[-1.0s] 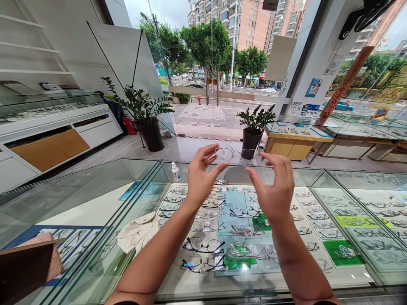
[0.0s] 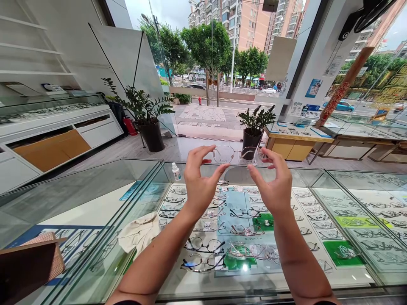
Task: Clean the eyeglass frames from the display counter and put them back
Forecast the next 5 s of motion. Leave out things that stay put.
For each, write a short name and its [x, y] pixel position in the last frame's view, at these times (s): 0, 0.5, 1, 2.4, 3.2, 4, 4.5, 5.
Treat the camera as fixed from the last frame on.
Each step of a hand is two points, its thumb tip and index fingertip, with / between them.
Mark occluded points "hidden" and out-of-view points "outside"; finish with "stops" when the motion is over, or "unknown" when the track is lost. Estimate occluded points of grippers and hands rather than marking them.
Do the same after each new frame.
thin metal-rimmed eyeglasses: [237, 154] [239, 155] [240, 156] [239, 159] [235, 178] [243, 203] [261, 219] [256, 193]
left hand: [228, 165]/[217, 147] [228, 167]/[216, 147] [229, 167]/[218, 147] [228, 167]/[216, 143] [229, 183]/[234, 159] [251, 214]/[247, 213] [266, 221]/[258, 220] [254, 199]/[252, 199]
right hand: [253, 166]/[260, 150] [267, 162]/[262, 154] [268, 164]/[261, 157] [265, 166]/[256, 159] [241, 178]/[240, 182] [249, 210]/[244, 208] [268, 228]/[260, 220] [276, 188]/[276, 184]

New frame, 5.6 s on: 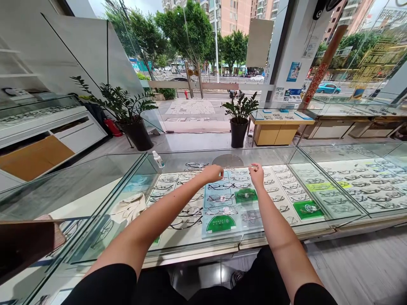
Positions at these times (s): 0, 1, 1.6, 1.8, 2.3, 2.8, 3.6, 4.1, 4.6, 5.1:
thin metal-rimmed eyeglasses: [226, 176] [225, 166] [207, 151] [192, 143] [183, 146] [186, 146] [188, 149] stops
right hand: [250, 166]/[251, 165] [249, 169]/[250, 167] [237, 164]/[238, 161] [216, 152]/[217, 148] [191, 148]/[196, 146] [192, 148]/[198, 149] [191, 153]/[196, 152] [193, 153]/[199, 154] [193, 154]/[197, 153] [195, 155]/[202, 154]

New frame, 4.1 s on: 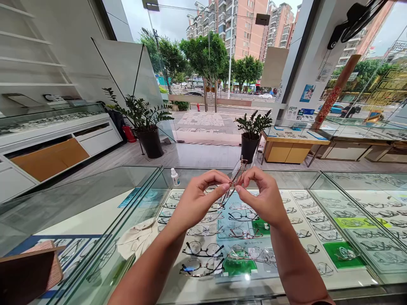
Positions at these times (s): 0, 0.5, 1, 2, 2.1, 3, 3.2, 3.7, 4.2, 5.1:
right hand: [238, 187]/[246, 190] [237, 188]/[244, 188] [238, 188]/[250, 189] [236, 191]/[251, 190] [235, 192]/[251, 190] [239, 183]/[253, 184] [236, 186]/[249, 186] [238, 186]/[251, 185] [235, 190]/[247, 190] [237, 192]/[248, 191]

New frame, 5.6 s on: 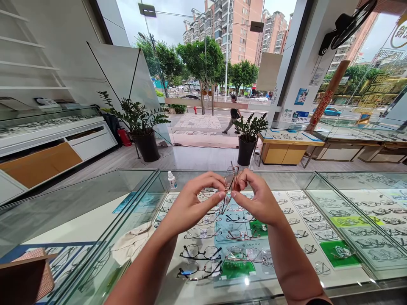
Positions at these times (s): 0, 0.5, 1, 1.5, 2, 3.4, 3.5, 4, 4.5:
thin metal-rimmed eyeglasses: [230, 187] [228, 186] [218, 177] [220, 179] [222, 178] [194, 163] [194, 163] [219, 193] [218, 256]
left hand: [226, 194]/[225, 197] [223, 190]/[222, 193] [213, 181]/[212, 186] [213, 183]/[212, 188] [220, 182]/[219, 184] [193, 161]/[193, 164] [193, 162]/[193, 164] [217, 196]/[216, 198] [218, 258]/[215, 258]
right hand: [233, 193]/[244, 192] [232, 193]/[247, 191] [244, 184]/[256, 184] [258, 173]/[270, 176] [237, 184]/[245, 189] [241, 175]/[242, 166] [242, 174]/[241, 168] [259, 182]/[256, 173] [218, 269]/[214, 252]

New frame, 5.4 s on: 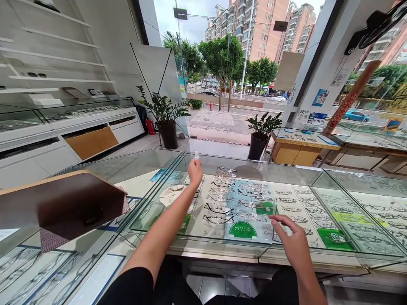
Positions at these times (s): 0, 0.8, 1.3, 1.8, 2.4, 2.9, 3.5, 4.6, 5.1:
thin metal-rimmed eyeglasses: [262, 216] [289, 221] [249, 153] [236, 155] [244, 152] [246, 150] [251, 162] [253, 172] [253, 174]
small white spray bottle: [196, 158] [198, 155] [218, 153] [224, 156] [229, 158] [234, 161] [202, 159] [192, 168] [192, 168]
beige cleaning cloth: [172, 195] [172, 195] [172, 195] [172, 195] [172, 195] [172, 195] [172, 195] [172, 195] [181, 197]
left hand: [198, 161]/[203, 163] [205, 151]/[203, 154] [208, 137]/[220, 160] [231, 148]/[223, 161] [238, 153]/[227, 162] [244, 157]/[230, 165] [208, 163]/[206, 161] [179, 177]/[178, 172] [179, 192]/[177, 184]
right hand: [273, 219]/[270, 220] [295, 222]/[291, 224] [245, 158]/[241, 161] [232, 159]/[230, 164] [242, 153]/[238, 155] [245, 150]/[240, 153] [251, 162]/[248, 166] [254, 172]/[252, 176] [253, 174]/[251, 178]

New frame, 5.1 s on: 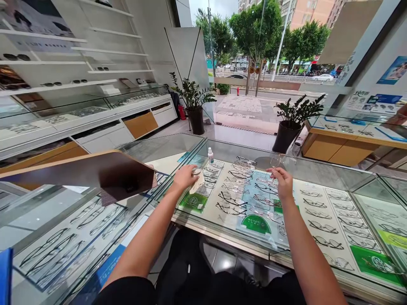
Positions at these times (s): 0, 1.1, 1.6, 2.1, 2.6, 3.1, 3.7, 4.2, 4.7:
thin metal-rimmed eyeglasses: [274, 170] [262, 169] [279, 140] [260, 143] [257, 145] [259, 145] [259, 143] [258, 145] [258, 146]
beige cleaning cloth: [198, 181] [196, 161] [252, 142] [258, 141] [253, 134] [257, 134] [253, 149] stops
left hand: [197, 176]/[196, 169] [199, 145]/[196, 149] [247, 129]/[243, 133] [254, 132]/[250, 136] [248, 131]/[246, 134] [256, 134]/[261, 137] [261, 140]/[251, 143] [257, 137]/[255, 139] [258, 140]/[252, 142]
right hand: [273, 170]/[271, 174] [264, 167]/[259, 171] [279, 144]/[271, 146] [261, 147]/[255, 151] [256, 146]/[251, 151] [258, 146]/[254, 151] [257, 147]/[254, 153] stops

